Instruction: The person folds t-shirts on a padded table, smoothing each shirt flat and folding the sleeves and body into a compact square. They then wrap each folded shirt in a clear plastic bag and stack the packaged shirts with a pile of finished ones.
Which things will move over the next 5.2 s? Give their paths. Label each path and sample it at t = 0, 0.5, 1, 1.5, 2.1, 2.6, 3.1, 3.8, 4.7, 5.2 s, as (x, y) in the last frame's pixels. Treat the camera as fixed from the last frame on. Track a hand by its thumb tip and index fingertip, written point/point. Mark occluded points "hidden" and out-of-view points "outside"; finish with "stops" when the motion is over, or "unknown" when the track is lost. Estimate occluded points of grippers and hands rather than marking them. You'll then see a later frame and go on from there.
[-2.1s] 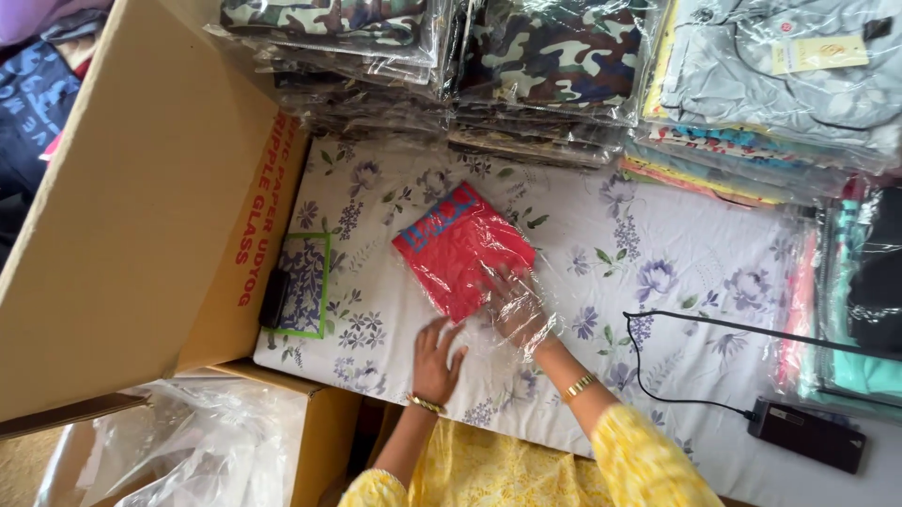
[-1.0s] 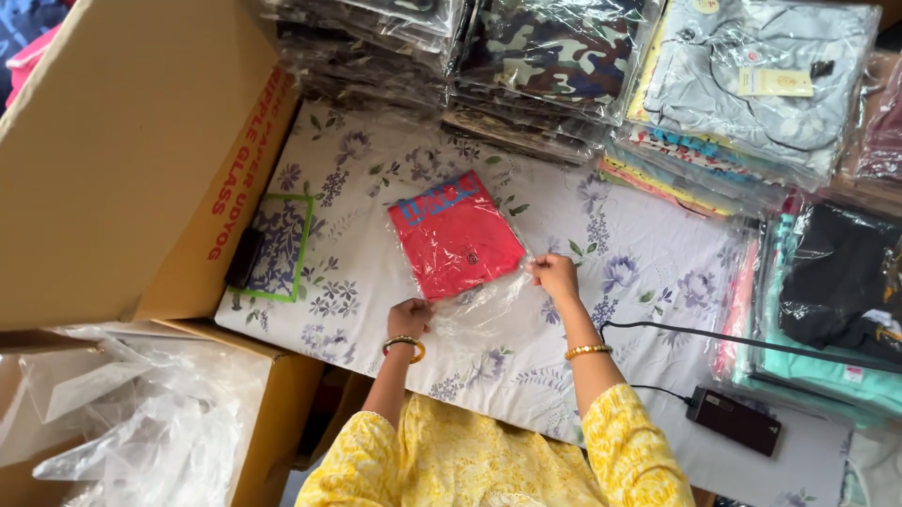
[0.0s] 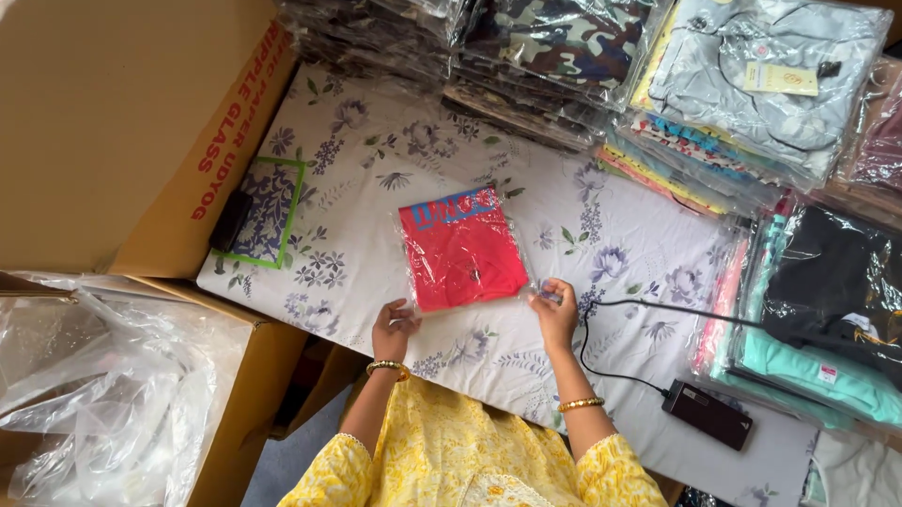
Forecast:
red t-shirt in clear plastic bag: (462, 251) (462, 255) (466, 261) (467, 263) (472, 271) (473, 279) (474, 282) (471, 265) (893, 290) (877, 313)
left hand: (411, 318)/(404, 303) (421, 285)/(406, 275) (419, 281)/(407, 273) (419, 285)/(408, 273) (418, 285)/(408, 270) (419, 284)/(412, 273) (419, 283)/(411, 271) (423, 277)/(412, 272) (765, 288)/(765, 260) (796, 305)/(808, 242)
right hand: (529, 295)/(542, 283) (515, 275)/(529, 261) (523, 286)/(532, 281) (518, 265)/(525, 269) (523, 283)/(530, 285) (514, 312)/(523, 319) (510, 328)/(520, 337) (515, 293)/(531, 276) outside (709, 470)/(704, 465)

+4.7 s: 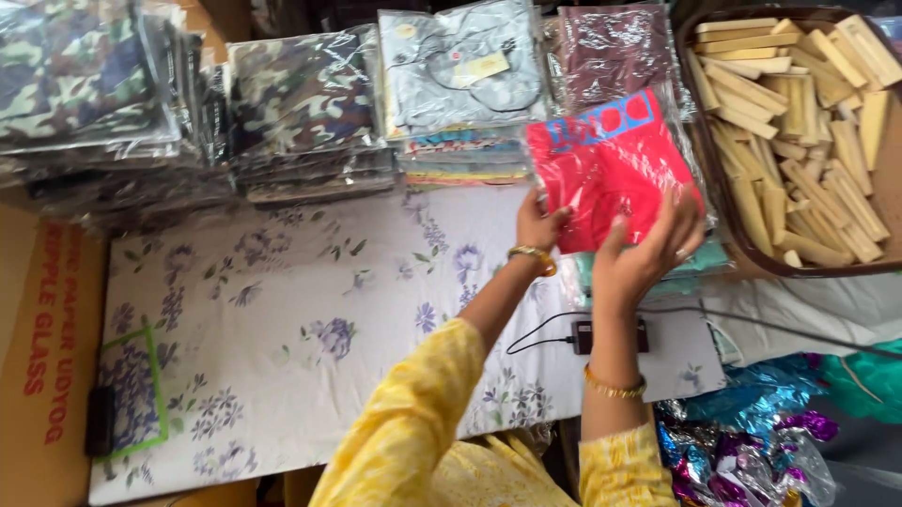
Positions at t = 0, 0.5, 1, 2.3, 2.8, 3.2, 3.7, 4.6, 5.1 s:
red t-shirt in clear plastic bag: (613, 169) (645, 188) (641, 188) (625, 180) (633, 184) (630, 185) (628, 183) (607, 177) (607, 177)
left hand: (565, 211)/(554, 189) (598, 210)/(572, 159) (588, 192)/(581, 193) (583, 198)/(580, 184) (613, 210)/(626, 143) (601, 233)/(597, 145) (600, 231)/(593, 146) (227, 405)/(206, 386) outside
right hand: (615, 218)/(660, 185) (592, 384)/(586, 382) (717, 228)/(728, 232) (648, 175)/(679, 147) (616, 177)/(650, 136) (612, 176)/(645, 137) (608, 174)/(642, 135) (632, 397)/(638, 381) (359, 394)/(342, 376)

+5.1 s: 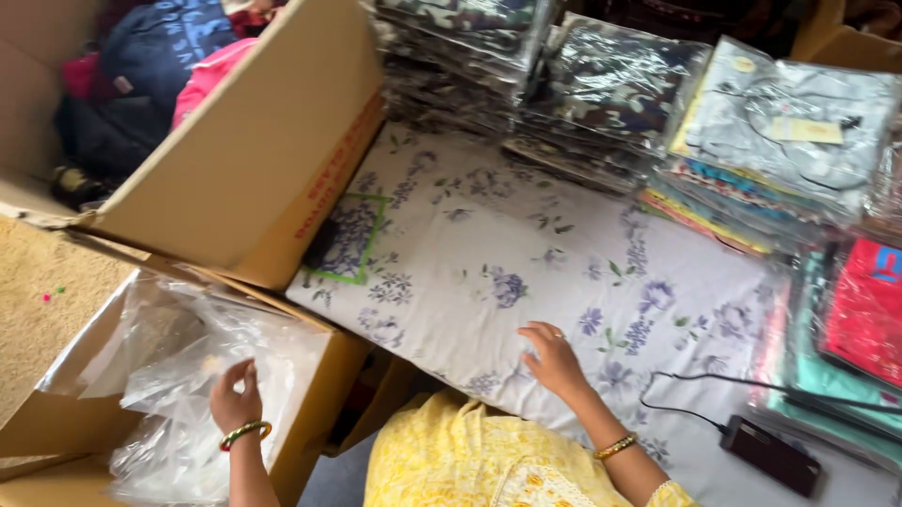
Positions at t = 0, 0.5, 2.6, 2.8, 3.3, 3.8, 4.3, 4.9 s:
navy t-shirt with blue print: (162, 54) (162, 54) hidden hidden hidden hidden (571, 240) (566, 237)
left hand: (253, 366)/(252, 362) (279, 404)/(274, 401) unknown
right hand: (525, 355)/(521, 332) (515, 361)/(525, 328) (448, 321)/(459, 266) (449, 325)/(459, 270) (463, 340)/(474, 287) (509, 329)/(522, 297) (682, 311)/(708, 298) (716, 322)/(708, 319)

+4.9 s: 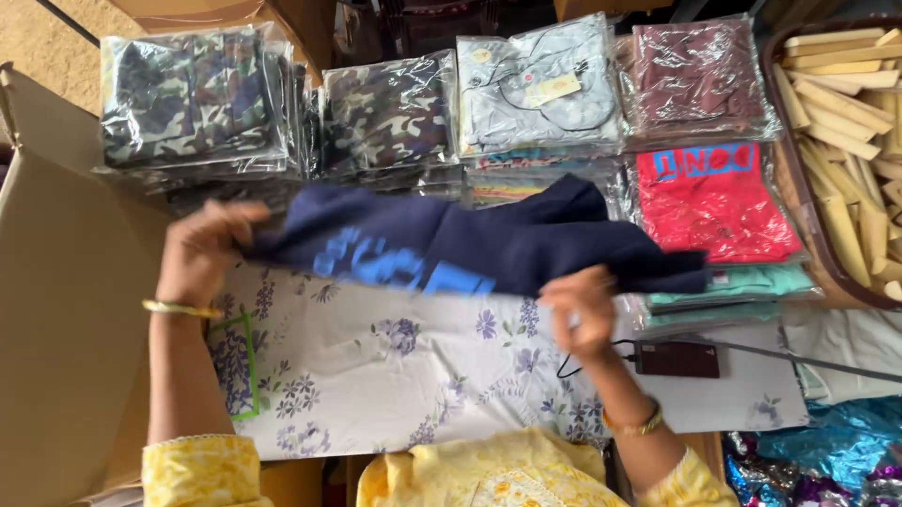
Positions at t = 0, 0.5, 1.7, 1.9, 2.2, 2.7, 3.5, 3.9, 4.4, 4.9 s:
navy t-shirt with blue print: (458, 242) (412, 291) (380, 283) (361, 299) (397, 267) (410, 223) (442, 312) (433, 294) (443, 299) (432, 299)
left hand: (241, 260)/(260, 226) (381, 317)/(395, 298) (184, 271)/(190, 240) (119, 300)/(117, 261) (215, 229)/(216, 215) (213, 275)/(225, 246) (315, 431)/(321, 425) (325, 339)/(315, 322) (334, 366)/(322, 362) (322, 374)/(302, 362)
right hand: (556, 300)/(548, 302) (517, 330)/(514, 306) (598, 261)/(595, 250) (642, 259)/(651, 253) (598, 208)/(598, 190) (646, 235)/(643, 226) (609, 365)/(606, 359) (586, 315)/(602, 298) (591, 329)/(605, 327) (592, 343)/(605, 328)

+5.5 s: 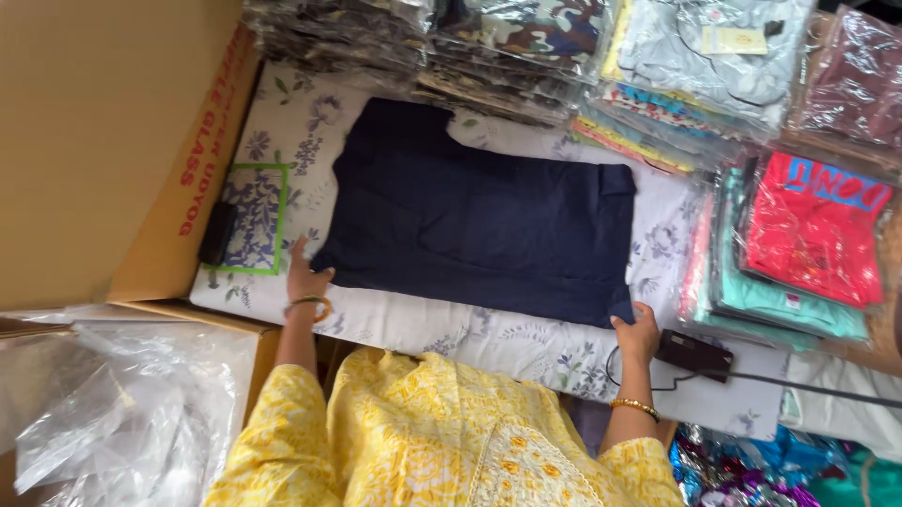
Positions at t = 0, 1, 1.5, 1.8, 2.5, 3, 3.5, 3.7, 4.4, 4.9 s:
navy t-shirt with blue print: (479, 223) (481, 221) (493, 225) (493, 226) (480, 222) (478, 237) stops
left hand: (334, 271)/(304, 233) (358, 210)/(347, 193) (366, 219)/(352, 194) (364, 217)/(355, 209) (354, 267)/(320, 241) (340, 274)/(313, 239) (446, 330)/(459, 295) (414, 294)/(418, 270) (460, 305)/(471, 275) (385, 284)/(378, 255)
right hand: (613, 318)/(639, 303) (606, 289)/(611, 285) (606, 293)/(612, 286) (609, 287)/(613, 285) (607, 306)/(637, 294) (616, 323)/(636, 311) (524, 318)/(527, 290) (581, 295)/(589, 277) (525, 305)/(539, 273) (583, 306)/(609, 286)

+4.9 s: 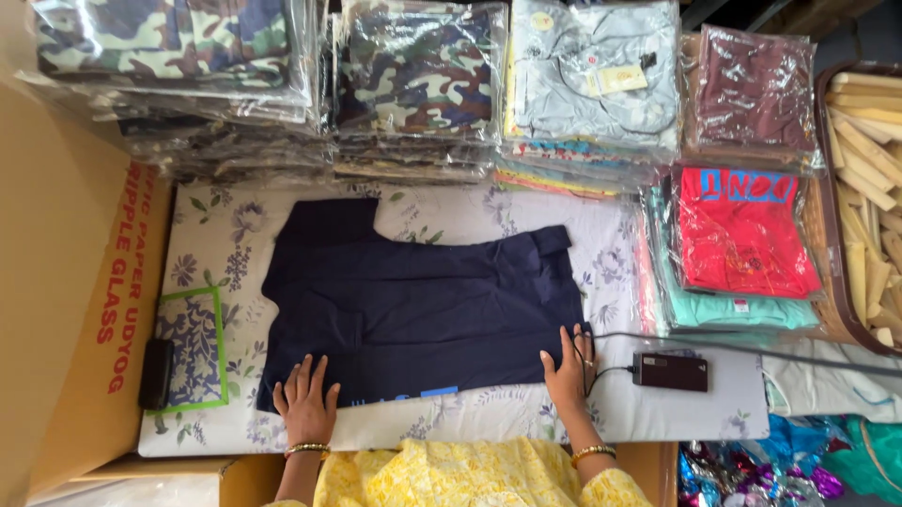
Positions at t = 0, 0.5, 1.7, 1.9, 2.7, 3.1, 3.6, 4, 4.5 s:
navy t-shirt with blue print: (419, 315) (433, 307) (431, 342) (441, 341) (432, 341) (425, 348) (418, 351) (430, 345) (444, 349)
left hand: (336, 382)/(322, 355) (301, 220)/(290, 206) (290, 358)/(288, 342) (310, 344)/(301, 335) (279, 313)/(252, 287) (271, 316)/(245, 294) (280, 308)/(256, 281) (275, 296)/(259, 271) (299, 293)/(289, 274)
right hand: (544, 351)/(563, 326) (562, 234)/(566, 223) (578, 329)/(573, 323) (578, 330)/(575, 325) (556, 295)/(557, 276) (566, 304)/(575, 285) (567, 296)/(579, 286) (575, 290)/(584, 279) (574, 296)/(589, 279)

